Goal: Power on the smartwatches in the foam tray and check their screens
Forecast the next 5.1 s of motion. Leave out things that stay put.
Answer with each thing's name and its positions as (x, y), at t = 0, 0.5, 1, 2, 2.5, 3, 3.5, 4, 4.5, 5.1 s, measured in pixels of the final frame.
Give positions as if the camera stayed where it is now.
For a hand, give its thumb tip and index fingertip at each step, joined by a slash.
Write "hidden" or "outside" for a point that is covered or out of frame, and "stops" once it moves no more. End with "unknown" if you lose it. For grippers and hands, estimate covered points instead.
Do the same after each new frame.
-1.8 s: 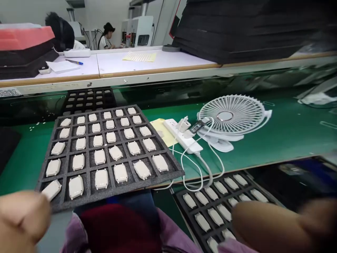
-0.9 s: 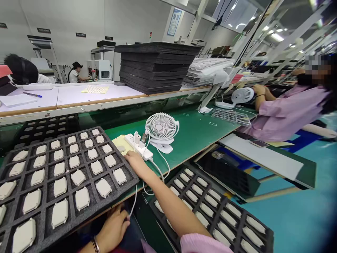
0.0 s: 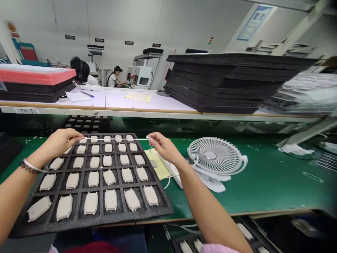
white charging cable: (113, 139) (111, 138) (108, 135) (113, 133) (121, 131) (122, 129) (110, 135) (114, 133) (109, 129) (115, 128)
white charging cable: (169, 177) (164, 144) (191, 212) (163, 143) (164, 140) (164, 141) (148, 145) (165, 143) (160, 141) (161, 142)
white smartwatch: (83, 140) (83, 140) (78, 130) (71, 140) (74, 139) (74, 137) (71, 140) (73, 139) (74, 139) hidden
white smartwatch: (94, 139) (94, 139) (94, 139) (94, 139) (94, 139) (94, 139) (94, 139) (94, 139) (94, 139) (86, 139)
white smartwatch: (130, 138) (130, 138) (130, 138) (130, 138) (130, 138) (130, 138) (130, 138) (130, 138) (121, 138) (122, 137)
left hand: (83, 137)/(83, 139) (71, 131)/(72, 131) (78, 131)/(73, 136) (74, 141)/(72, 144) (71, 146)/(72, 149) (75, 141)/(75, 141) (74, 137)/(75, 142) (78, 137)/(76, 144) (85, 137)/(83, 140) (90, 140)/(89, 140)
right hand: (151, 140)/(148, 140) (150, 119)/(147, 119) (183, 176)/(186, 179) (150, 146)/(148, 147) (138, 138)/(135, 138) (135, 142)/(131, 140) (132, 134)/(132, 139) (130, 135)/(130, 140) (122, 142)/(120, 142) (123, 137)/(122, 139)

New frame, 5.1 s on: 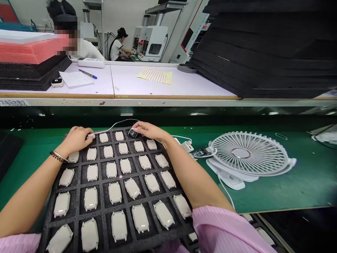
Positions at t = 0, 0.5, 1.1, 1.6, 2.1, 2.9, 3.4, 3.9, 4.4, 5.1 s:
white charging cable: (124, 120) (130, 122) (134, 122) (136, 121) (138, 117) (140, 121) (133, 118) (120, 138) (117, 133) (118, 129)
white charging cable: (182, 138) (176, 146) (169, 151) (172, 154) (160, 146) (161, 146) (186, 139) (182, 146) (181, 145) (185, 143)
left hand: (94, 136)/(94, 135) (92, 132)/(94, 137) (92, 134)/(92, 140) (103, 135)/(104, 135) (107, 138)/(106, 135) (104, 130)/(104, 135) (103, 128)/(102, 130) (77, 140)/(75, 141) (76, 161)/(76, 157) (76, 150)/(76, 151)
right hand: (133, 131)/(131, 131) (130, 128)/(128, 131) (120, 138)/(117, 138) (121, 132)/(118, 132) (118, 132)/(114, 132) (116, 130)/(115, 136) (147, 130)/(142, 132) (153, 148)/(146, 144) (154, 147)/(153, 147) (148, 137)/(151, 144)

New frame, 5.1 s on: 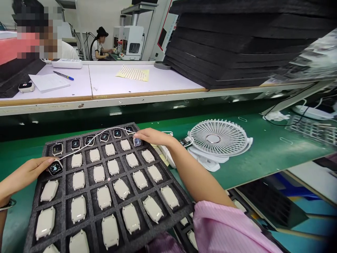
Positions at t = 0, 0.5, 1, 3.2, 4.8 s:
white charging cable: (103, 131) (102, 132) (98, 135) hidden (115, 119)
white charging cable: (166, 137) (165, 137) (153, 138) (151, 146) (176, 143)
right hand: (133, 135)/(136, 142) (131, 135)/(128, 138) (125, 148)/(121, 144) (106, 146)/(104, 149) (151, 153)/(147, 155)

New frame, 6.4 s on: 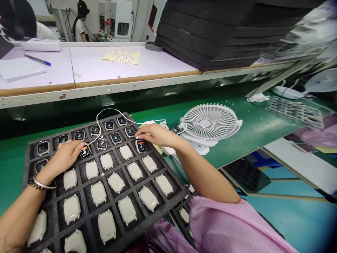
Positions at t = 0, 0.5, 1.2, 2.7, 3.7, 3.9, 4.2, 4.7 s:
white charging cable: (105, 110) (104, 112) (77, 125) (93, 139) (93, 131) (93, 130) (95, 130) (90, 132)
white charging cable: (155, 124) (153, 144) (146, 141) (145, 152) (132, 138) (129, 135) (138, 142) (141, 144)
white smartwatch: (85, 152) (85, 153) (77, 148) stops
white smartwatch: (42, 192) (42, 192) (42, 192) (44, 193) (44, 183) (44, 180) (44, 178) (42, 178)
white smartwatch: (106, 162) (106, 162) (106, 162) (106, 163) (100, 157) stops
white smartwatch: (141, 145) hidden hidden (132, 147) stops
left hand: (84, 144)/(85, 149) (85, 144)/(84, 154) outside (37, 187)/(48, 188) (39, 172)/(49, 176) (40, 169)/(47, 174) (40, 170)/(47, 174) (46, 168)/(47, 170)
right hand: (136, 136)/(134, 140) (128, 158)/(121, 155) (116, 153)/(117, 155) (109, 170)/(103, 165) (95, 148)/(96, 155) (94, 149)/(95, 155) (97, 149)/(99, 156) (97, 149)/(96, 155)

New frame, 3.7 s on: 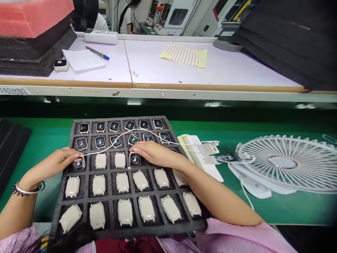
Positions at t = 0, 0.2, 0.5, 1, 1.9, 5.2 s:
white charging cable: (132, 130) (131, 129) (134, 129) (131, 131) (143, 121) hidden
white charging cable: (178, 151) (175, 147) (183, 157) (186, 161) (243, 228) (204, 162)
left hand: (82, 156)/(85, 159) (82, 153)/(84, 157) (83, 154)/(84, 157) (89, 154)/(87, 154) (104, 155)/(102, 154) unknown
right hand: (132, 149)/(129, 154) (131, 149)/(128, 154) (132, 149)/(131, 155) (133, 150)/(129, 155) (183, 179)/(174, 173) (157, 166)/(157, 173)

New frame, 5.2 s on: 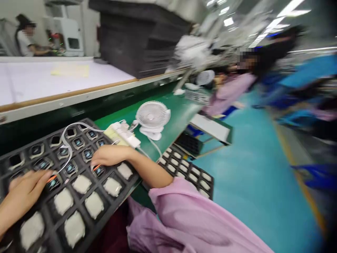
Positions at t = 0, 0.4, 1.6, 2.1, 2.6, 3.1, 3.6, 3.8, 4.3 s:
white charging cable: hidden (65, 132) hidden hidden (60, 166) (57, 168) (58, 168) (56, 169) (54, 172)
white charging cable: (116, 142) (113, 146) (115, 147) (113, 146) (107, 155) (107, 157) (105, 158) (104, 158) (102, 166)
white smartwatch: (81, 184) (81, 184) (81, 187) (81, 185) (82, 190) (82, 191) (82, 190) (82, 190) (78, 193)
right hand: (90, 166)/(95, 172) (90, 167)/(96, 174) (74, 188)/(77, 190) (76, 185)/(77, 187) (75, 184)/(74, 188) (82, 188)/(72, 190) (79, 203)/(72, 191) (76, 185)/(74, 190) (68, 193)/(66, 197)

